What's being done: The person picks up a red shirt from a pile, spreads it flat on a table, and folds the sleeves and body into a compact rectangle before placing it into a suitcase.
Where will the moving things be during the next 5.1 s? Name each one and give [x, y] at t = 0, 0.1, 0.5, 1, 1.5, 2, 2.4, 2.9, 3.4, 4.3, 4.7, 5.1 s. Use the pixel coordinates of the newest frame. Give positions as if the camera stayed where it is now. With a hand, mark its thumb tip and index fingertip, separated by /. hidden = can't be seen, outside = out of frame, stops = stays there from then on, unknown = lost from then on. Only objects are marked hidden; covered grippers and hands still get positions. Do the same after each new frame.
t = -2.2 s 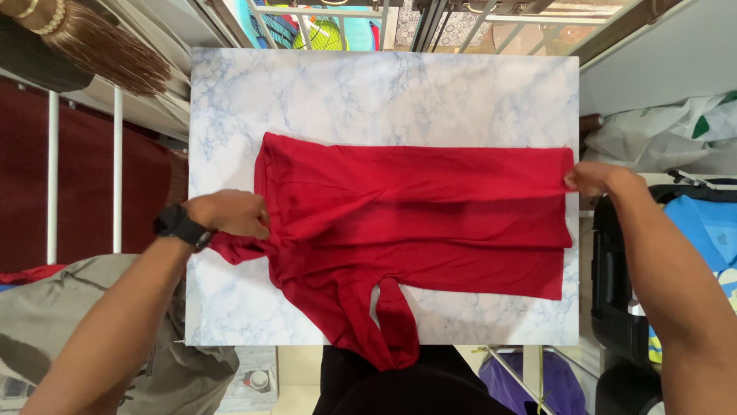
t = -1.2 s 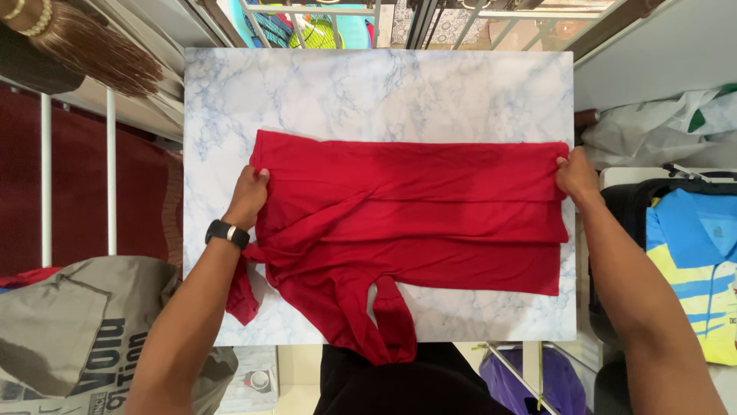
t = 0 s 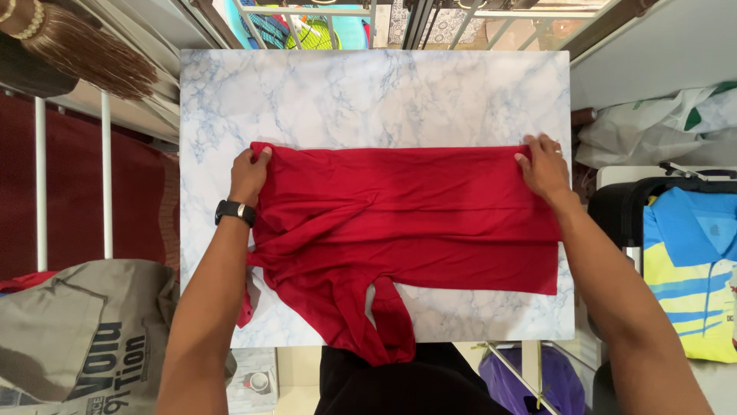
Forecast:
red long-sleeved shirt: [403, 219] [403, 218] [403, 217] [401, 211] [394, 185] [395, 174] [394, 174] [395, 173] [395, 171] [396, 173] stops
left hand: [267, 150]/[261, 162] [259, 150]/[259, 159] [252, 153]/[242, 144] [322, 179]/[309, 152] [314, 148]/[291, 113] [318, 145]/[289, 101] [318, 143]/[289, 100] [320, 144]/[289, 100] [318, 143]/[288, 100] [318, 142]/[289, 99] [298, 124]/[289, 99] [264, 142]/[267, 126]
right hand: [521, 156]/[532, 136] [519, 156]/[530, 135] [515, 157]/[532, 133] [470, 160]/[488, 138] [460, 124]/[478, 102] [460, 111]/[478, 90] [453, 111]/[471, 89] [329, 122]/[333, 92] [410, 108]/[417, 84] [518, 97]/[536, 80] [519, 97]/[539, 84] [514, 113]/[533, 91]

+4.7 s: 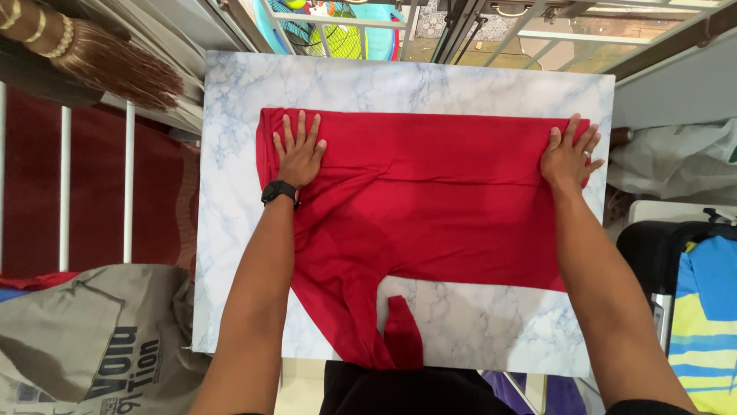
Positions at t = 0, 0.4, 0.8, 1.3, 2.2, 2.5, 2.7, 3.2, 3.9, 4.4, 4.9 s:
red long-sleeved shirt: [419, 198] [416, 202] [416, 207] [410, 215] [412, 218] [409, 219] [411, 224] [411, 224] [411, 226] [404, 222] [400, 213]
left hand: [324, 142]/[316, 116] [289, 161]/[293, 144] [271, 231]/[271, 226] [340, 303]/[336, 295] [342, 305]/[336, 279] [322, 308]/[318, 286] [331, 299]/[341, 274] [335, 232]/[326, 215] [325, 211]/[323, 192] [328, 262]/[315, 248] [305, 212]/[281, 226]
right hand: [555, 130]/[578, 116] [548, 144]/[570, 123] [480, 162]/[486, 144] [377, 230]/[372, 220] [360, 277]/[353, 268] [367, 275]/[368, 259] [363, 298]/[354, 261] [371, 252]/[360, 243] [368, 218]/[353, 205] [375, 146]/[359, 131] [330, 81]/[343, 76]

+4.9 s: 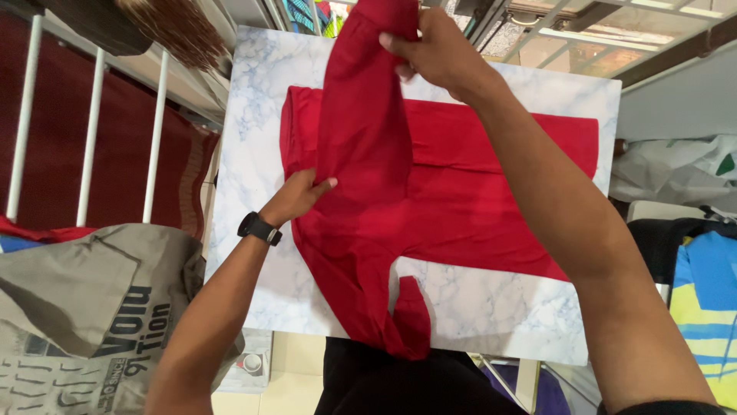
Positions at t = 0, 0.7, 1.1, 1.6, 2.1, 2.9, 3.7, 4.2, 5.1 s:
left hand: [335, 180]/[310, 193] [314, 150]/[304, 152] [315, 151]/[298, 131] [337, 165]/[310, 114] [331, 187]/[334, 155] [305, 140]/[296, 130] [326, 139]/[347, 144] [324, 124]/[336, 127] [323, 141]/[322, 136]
right hand: [387, 43]/[398, 40] [366, 16]/outside [371, 57]/[353, 30] [370, 142]/[353, 134] [370, 168]/[373, 175] [367, 174]/[373, 184] [364, 133]/[362, 140] [374, 141]/[366, 125] [370, 139]/[374, 136]

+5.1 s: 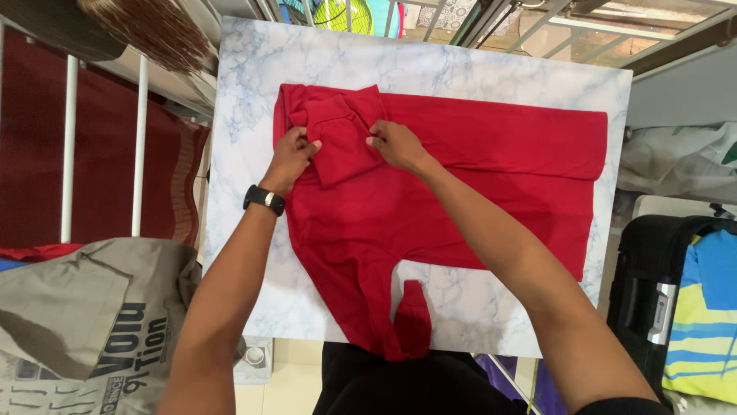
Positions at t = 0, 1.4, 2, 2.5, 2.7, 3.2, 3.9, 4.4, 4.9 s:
left hand: [320, 142]/[318, 136] [382, 128]/[367, 97] [389, 129]/[376, 98] [389, 129]/[376, 97] [387, 134]/[374, 99] [355, 223]/[374, 201] [359, 324]/[375, 321] [317, 204]/[318, 190] [363, 224]/[388, 193]
right hand: [370, 139]/[374, 135] [442, 129]/[458, 104] [553, 143]/[572, 125] [560, 143]/[584, 126] [561, 154]/[583, 132] [548, 234]/[553, 210] [536, 282]/[533, 277] [524, 287]/[532, 266] [546, 280]/[544, 267]

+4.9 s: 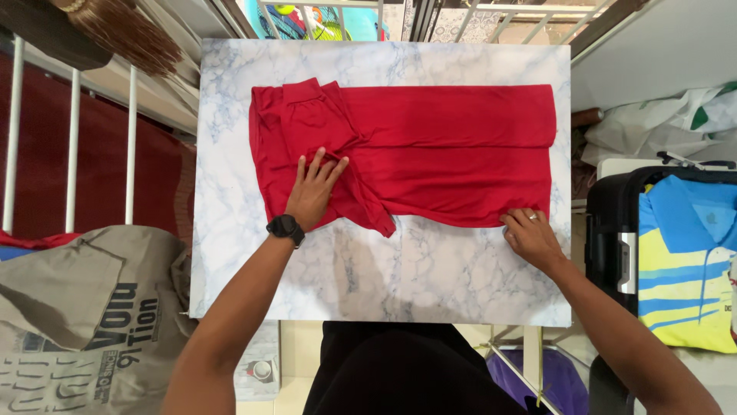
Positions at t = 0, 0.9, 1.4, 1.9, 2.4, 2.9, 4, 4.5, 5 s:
red long-sleeved shirt: [402, 154] [397, 134] [399, 125] [400, 129] [402, 130] [397, 128] [389, 124] [395, 129] [388, 124]
left hand: [327, 192]/[344, 159] [203, 54]/[209, 48] [232, 8]/[237, 6] [250, 105]/[249, 102] [287, 184]/[283, 164] [263, 174]/[260, 171] [264, 158]/[263, 163] [260, 155]/[259, 159] [259, 151]/[244, 142]
right hand: [508, 230]/[503, 217] [556, 151]/[545, 137] [548, 115]/[538, 104] [506, 132]/[506, 117] [471, 136]/[475, 124] [465, 137]/[469, 123] outside unknown

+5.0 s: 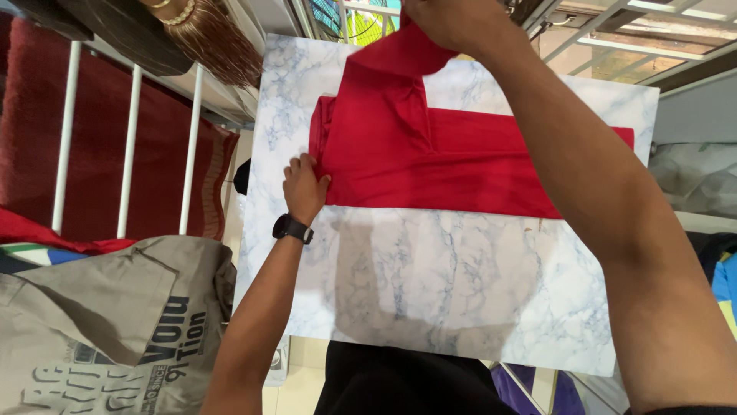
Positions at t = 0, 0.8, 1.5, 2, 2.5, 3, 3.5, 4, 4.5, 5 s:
left hand: [328, 177]/[316, 166] [348, 166]/[344, 137] [334, 195]/[347, 204] [335, 200]/[350, 196] [328, 176]/[338, 167] [347, 176]/[345, 180] [341, 159]/[335, 176] [344, 161]/[338, 169] [341, 175]/[330, 177] [326, 159]/[320, 156]
right hand: [408, 2]/[418, 3] [391, 198]/[382, 205] [396, 226]/[399, 225] [413, 207]/[386, 182] [375, 223]/[369, 194] [389, 166]/[385, 169] [388, 178]/[394, 154] [394, 121]/[395, 120] [378, 132]/[379, 127] [371, 194]/[373, 183]

